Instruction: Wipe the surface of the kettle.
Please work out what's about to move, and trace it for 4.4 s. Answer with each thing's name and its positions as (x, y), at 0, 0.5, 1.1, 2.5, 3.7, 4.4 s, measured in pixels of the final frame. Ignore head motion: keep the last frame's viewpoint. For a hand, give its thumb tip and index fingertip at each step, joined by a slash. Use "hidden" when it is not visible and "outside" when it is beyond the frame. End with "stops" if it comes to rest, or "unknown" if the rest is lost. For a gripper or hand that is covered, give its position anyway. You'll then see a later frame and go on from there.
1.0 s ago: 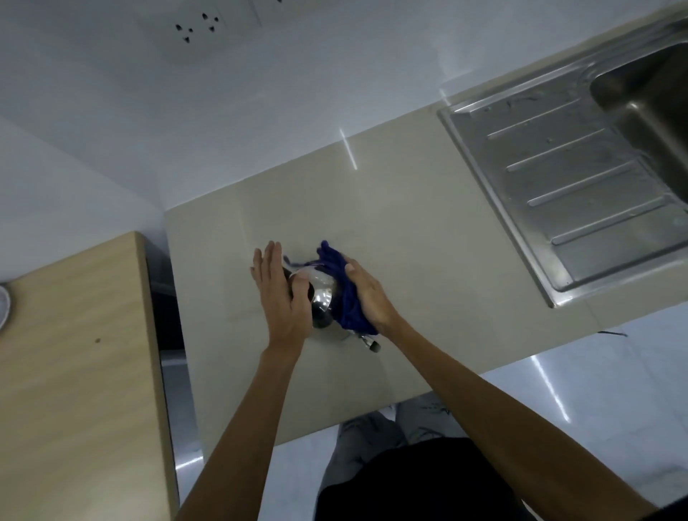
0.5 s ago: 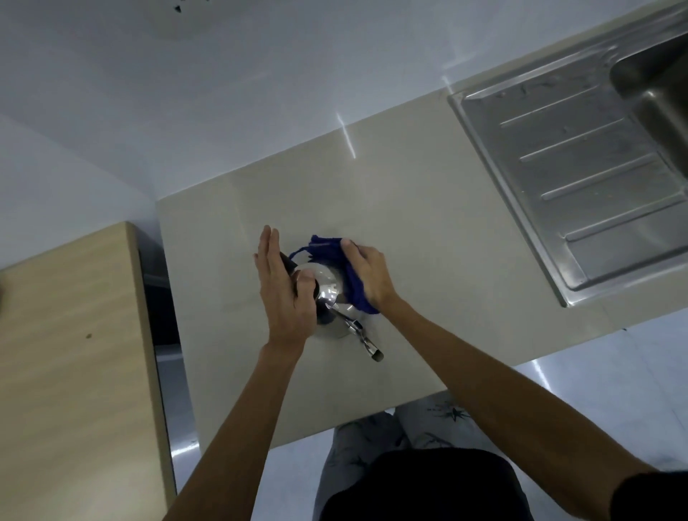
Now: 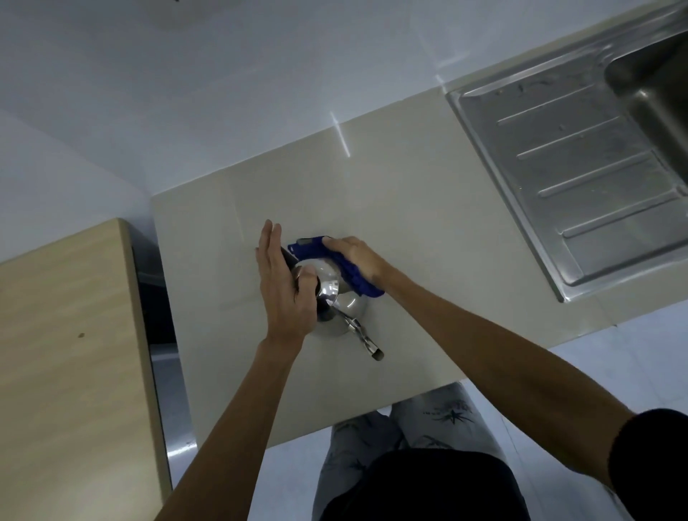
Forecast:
stainless steel gooseneck kettle: (326, 293) (327, 291) (331, 288) (332, 291) (331, 299) (340, 309)
blue cloth: (339, 264) (337, 261) (337, 256) (342, 259) (345, 267) (469, 269)
left hand: (301, 265)/(278, 228) (303, 268)/(277, 229) (306, 267)/(283, 231) (302, 266)/(285, 235) (300, 273)/(273, 244) (318, 271)/(300, 273)
right hand: (325, 237)/(322, 259) (313, 245)/(309, 256) (318, 242)/(323, 263) (334, 247)/(319, 257) (339, 252)/(330, 266) (460, 246)/(444, 245)

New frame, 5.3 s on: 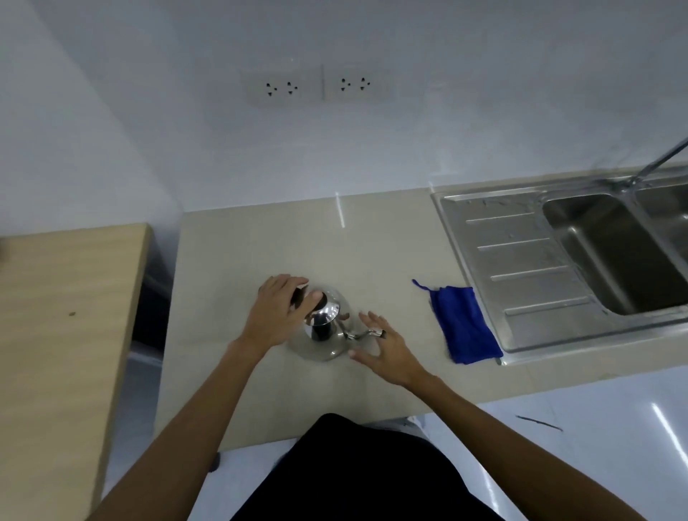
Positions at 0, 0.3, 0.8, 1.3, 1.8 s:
stainless steel gooseneck kettle: (320, 322) (316, 323) (311, 328) (278, 273) (267, 234)
left hand: (315, 292)/(306, 287) (300, 300)/(295, 294) (284, 339)/(285, 321) (245, 280)/(247, 266) (227, 234)/(233, 226)
right hand: (348, 350)/(359, 316) (349, 326)/(357, 330) (336, 296)/(334, 306) (307, 249)/(310, 258) (296, 215)/(300, 221)

